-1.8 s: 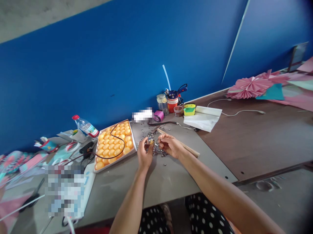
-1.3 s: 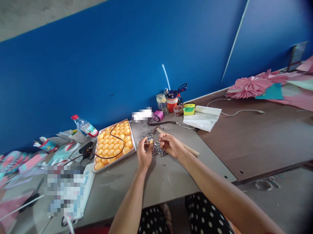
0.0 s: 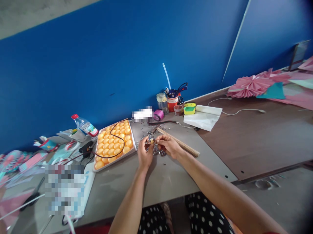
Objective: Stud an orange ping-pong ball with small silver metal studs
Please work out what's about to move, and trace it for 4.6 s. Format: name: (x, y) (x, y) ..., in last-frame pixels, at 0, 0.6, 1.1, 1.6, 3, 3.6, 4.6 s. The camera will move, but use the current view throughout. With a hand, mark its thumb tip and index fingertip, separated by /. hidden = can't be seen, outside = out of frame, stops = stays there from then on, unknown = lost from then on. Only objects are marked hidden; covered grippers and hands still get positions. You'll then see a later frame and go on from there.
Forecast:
right hand: (156, 141)/(158, 142) (155, 142)/(157, 143) (156, 143)/(159, 143) (158, 139)/(159, 140) (161, 145)/(160, 145) stops

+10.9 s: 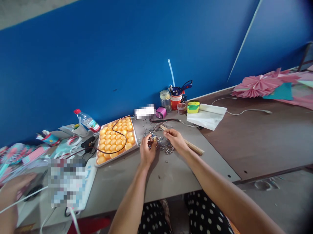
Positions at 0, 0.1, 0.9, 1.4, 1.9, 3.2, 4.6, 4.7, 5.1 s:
right hand: (164, 133)/(164, 135) (163, 137)/(162, 137) (161, 145)/(161, 146) (162, 135)/(163, 138) (161, 137)/(162, 136) (158, 140)/(160, 142) (159, 138)/(161, 141) (161, 135)/(163, 138) (161, 140)/(161, 139)

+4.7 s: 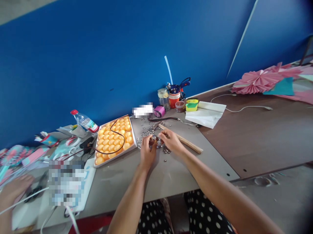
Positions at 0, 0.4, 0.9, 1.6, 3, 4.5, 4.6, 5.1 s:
orange ping-pong ball with silver studs: (153, 140) (152, 139) (152, 139) (152, 140) (152, 141) (149, 139) (147, 138) (144, 137)
left hand: (155, 142)/(152, 136) (154, 142)/(150, 135) (154, 141)/(150, 134) (155, 141)/(151, 135) (155, 142)/(152, 136) (151, 139)/(147, 135) (148, 138)/(146, 134) (141, 136)/(145, 137)
right hand: (159, 134)/(161, 137) (159, 139)/(159, 138) (161, 142)/(160, 144) (156, 139)/(157, 138) (157, 141)/(156, 142) (164, 133)/(165, 132) (170, 132)/(170, 128) (173, 135)/(172, 134)

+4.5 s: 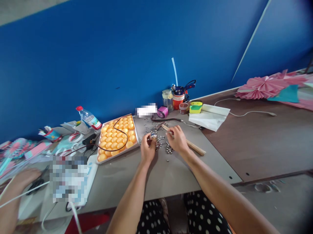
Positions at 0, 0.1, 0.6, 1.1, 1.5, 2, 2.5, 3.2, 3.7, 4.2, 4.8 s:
orange ping-pong ball with silver studs: (153, 138) (151, 137) (148, 136) (146, 136) (142, 139) (139, 143) (140, 144) (140, 145) (142, 145) (143, 144) (141, 146)
wooden-handled hammer: (187, 142) (187, 142) (183, 139) (181, 138) (182, 138) (173, 140) (149, 162) (158, 162) (161, 161) (166, 157) (167, 159)
left hand: (155, 139)/(151, 134) (151, 137)/(149, 134) (145, 135)/(148, 136) (142, 135)/(146, 135) (137, 135)/(144, 135) (134, 139)/(144, 140) (135, 139)/(141, 144) (135, 139)/(142, 145) (137, 139)/(143, 143) (138, 139)/(144, 138) (134, 140)/(142, 140)
right hand: (168, 133)/(168, 132) (173, 133)/(174, 129) (176, 136)/(175, 135) (175, 134)/(174, 135) (175, 133)/(173, 133) (170, 135)/(167, 132) (159, 154)/(155, 151) (168, 160)/(164, 156) (169, 158)/(168, 156) (171, 157)/(170, 155) (172, 158)/(171, 156)

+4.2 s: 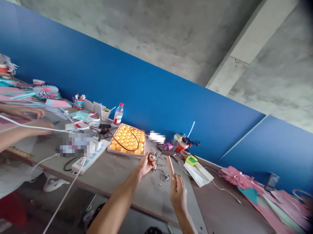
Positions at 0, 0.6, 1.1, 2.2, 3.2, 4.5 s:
orange ping-pong ball with silver studs: (151, 157) (151, 158) (152, 157) (150, 158) (153, 156) (158, 155)
wooden-handled hammer: (173, 174) (169, 178) (177, 171) hidden (179, 178) (179, 178)
left hand: (150, 151)/(154, 154) (149, 150)/(154, 154) (150, 150)/(154, 155) (149, 149)/(153, 155) (153, 151)/(154, 153) (160, 156)/(157, 151)

